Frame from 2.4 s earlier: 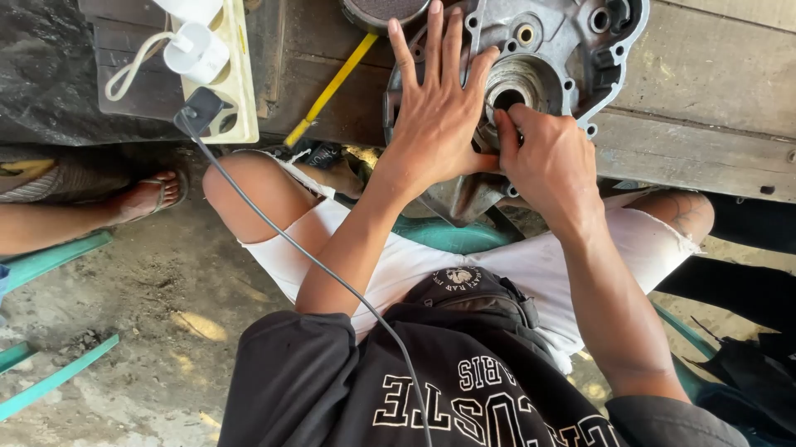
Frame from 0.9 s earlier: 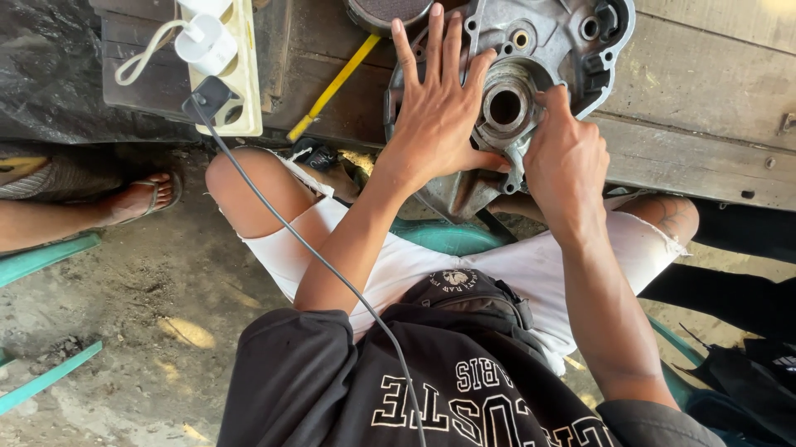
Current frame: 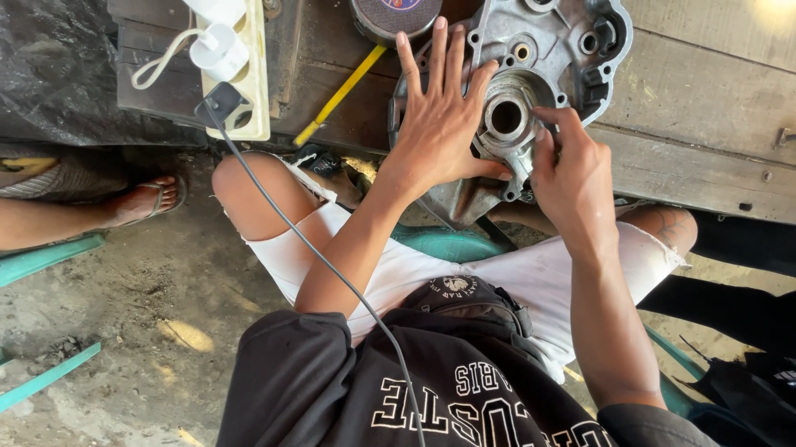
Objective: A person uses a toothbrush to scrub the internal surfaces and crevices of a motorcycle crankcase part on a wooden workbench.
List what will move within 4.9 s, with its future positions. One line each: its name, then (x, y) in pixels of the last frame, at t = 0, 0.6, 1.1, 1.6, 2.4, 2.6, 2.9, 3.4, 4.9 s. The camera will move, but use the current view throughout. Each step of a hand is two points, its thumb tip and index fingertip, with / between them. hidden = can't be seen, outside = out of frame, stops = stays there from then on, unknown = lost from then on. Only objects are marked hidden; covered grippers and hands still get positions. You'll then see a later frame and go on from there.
yellow toothbrush: (340, 96) (340, 96) (340, 96) (346, 80) (349, 55) (499, 154) (533, 220) (565, 171) (535, 150)
small blue-handled scraping tool: hidden (566, 139) (613, 128) (613, 116) (585, 67) stops
left hand: (510, 170)/(494, 60) (515, 180)/(476, 43) (349, 86)/(338, 48) (338, 89)/(336, 80) (344, 84)/(335, 72) (486, 160)/(488, 144) (519, 207)/(513, 194) (456, 96)/(448, 68) (477, 96)/(462, 47)
right hand: (548, 134)/(535, 116) (551, 139)/(551, 121) (613, 123)/(604, 120) (611, 116)/(602, 104) (671, 54)/(694, 21) (520, 195)/(543, 145) (530, 215)/(532, 175) (584, 189)/(578, 169) (545, 176)/(535, 151)

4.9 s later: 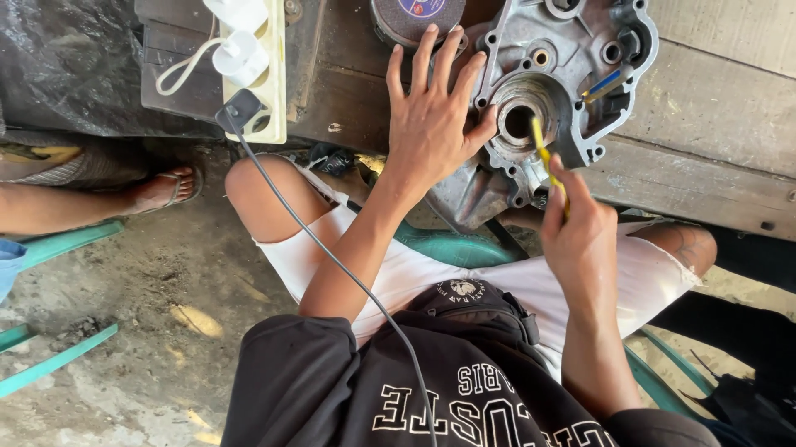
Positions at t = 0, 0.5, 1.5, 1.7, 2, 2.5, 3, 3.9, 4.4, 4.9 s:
yellow toothbrush: (550, 168) (554, 151) (544, 169) (553, 148) (549, 160) (545, 143) (556, 140) (554, 138) (556, 152) (563, 161)
right hand: (559, 190)/(550, 165) (565, 176)/(556, 148) (554, 202)/(544, 175) (564, 178)/(554, 150) (558, 187)/(550, 158) (553, 168)/(547, 138) (564, 166)/(556, 138) (562, 164)/(554, 135) (561, 177)/(555, 149) (573, 187)/(563, 162)

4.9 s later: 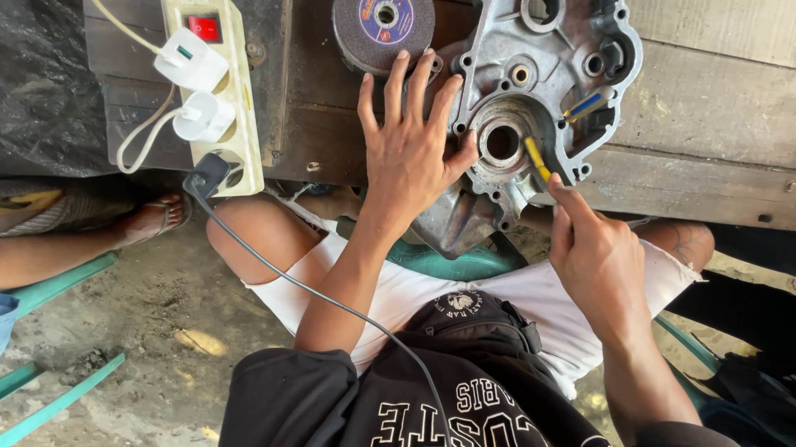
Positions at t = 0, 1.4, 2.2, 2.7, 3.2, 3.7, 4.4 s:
yellow toothbrush: (551, 183) (520, 191) (517, 160) (549, 165) (543, 141) (527, 154) (537, 147)
right hand: (563, 211)/(551, 184) (537, 213)/(519, 188) (539, 172)/(514, 161) (557, 190)/(552, 161) (559, 166)/(546, 138) (560, 175)/(529, 159) (554, 168)/(540, 144)

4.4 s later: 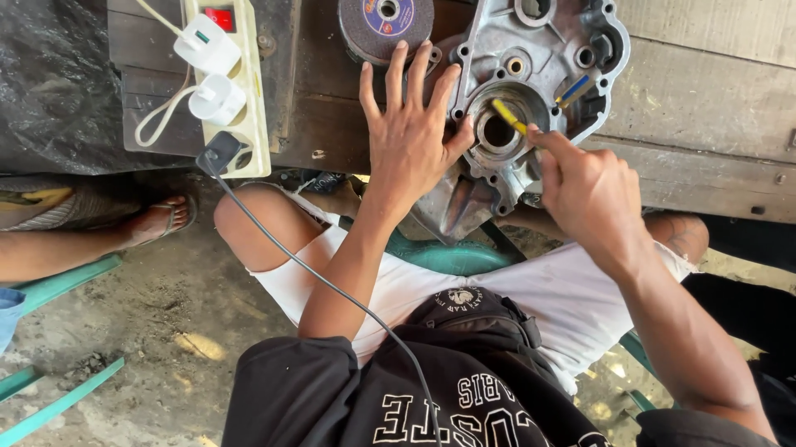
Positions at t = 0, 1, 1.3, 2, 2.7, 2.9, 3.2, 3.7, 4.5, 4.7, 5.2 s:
yellow toothbrush: (531, 135) (508, 156) (529, 137) (518, 158) (529, 131) (547, 159) (536, 133) (536, 137) (538, 140) (542, 166) (538, 168)
right hand: (548, 154)/(535, 133) (532, 173)/(508, 157) (544, 160)/(532, 134) (537, 177)/(518, 157) (542, 157)/(531, 131) (561, 181)/(552, 155) (546, 159)/(537, 132) (543, 170)/(534, 136) (547, 170)/(540, 137) (553, 192)/(542, 162) (546, 199)/(538, 166)

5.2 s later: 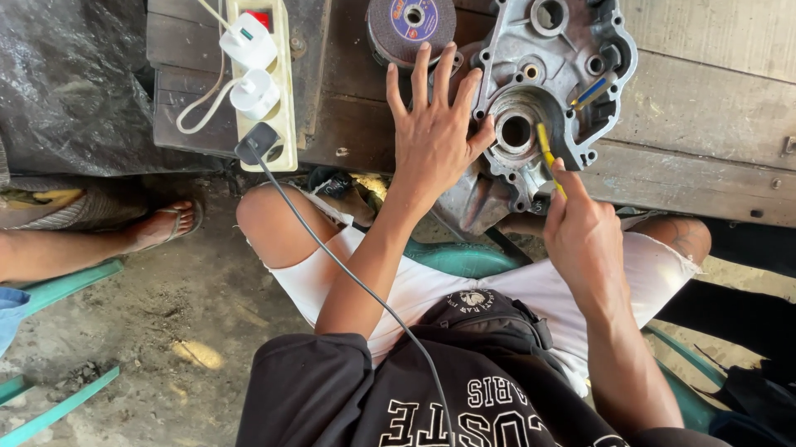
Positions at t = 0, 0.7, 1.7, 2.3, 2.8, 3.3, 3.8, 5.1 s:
yellow toothbrush: (553, 168) (557, 139) (562, 148) (521, 141) (557, 142) (538, 133) (541, 130) (554, 146)
right hand: (562, 197)/(552, 165) (570, 165)/(558, 134) (590, 182)/(568, 137) (533, 156)/(518, 142) (571, 166)/(557, 139) (552, 154)/(537, 131) (555, 150)/(541, 129) (559, 169)/(556, 142)

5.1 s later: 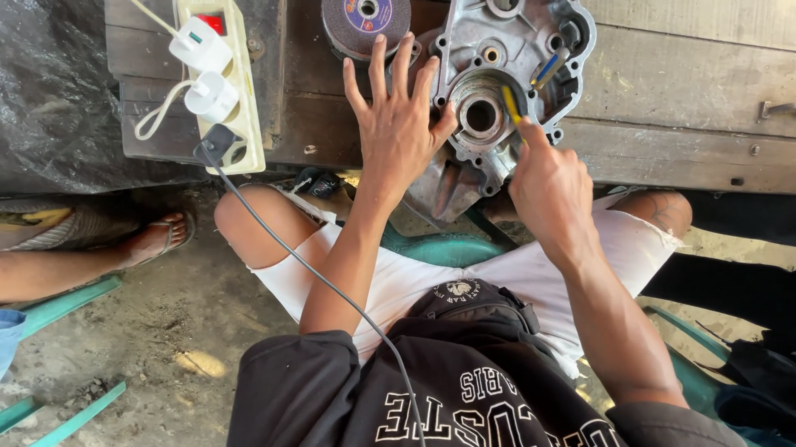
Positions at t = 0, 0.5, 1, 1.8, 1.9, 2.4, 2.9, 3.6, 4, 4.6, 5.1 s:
yellow toothbrush: (521, 128) (524, 128) (519, 131) (515, 115) (509, 114) (505, 109) (527, 136) (508, 112) (529, 143) (497, 114) (524, 130)
right hand: (527, 150)/(524, 124) (532, 152)/(527, 121) (530, 154)/(524, 126) (528, 138)/(516, 115) (527, 139)/(511, 112) (523, 126)/(504, 106) (539, 155)/(528, 129) (518, 130)/(508, 108) (542, 166)/(532, 138) (514, 134)/(498, 111) (534, 154)/(524, 126)

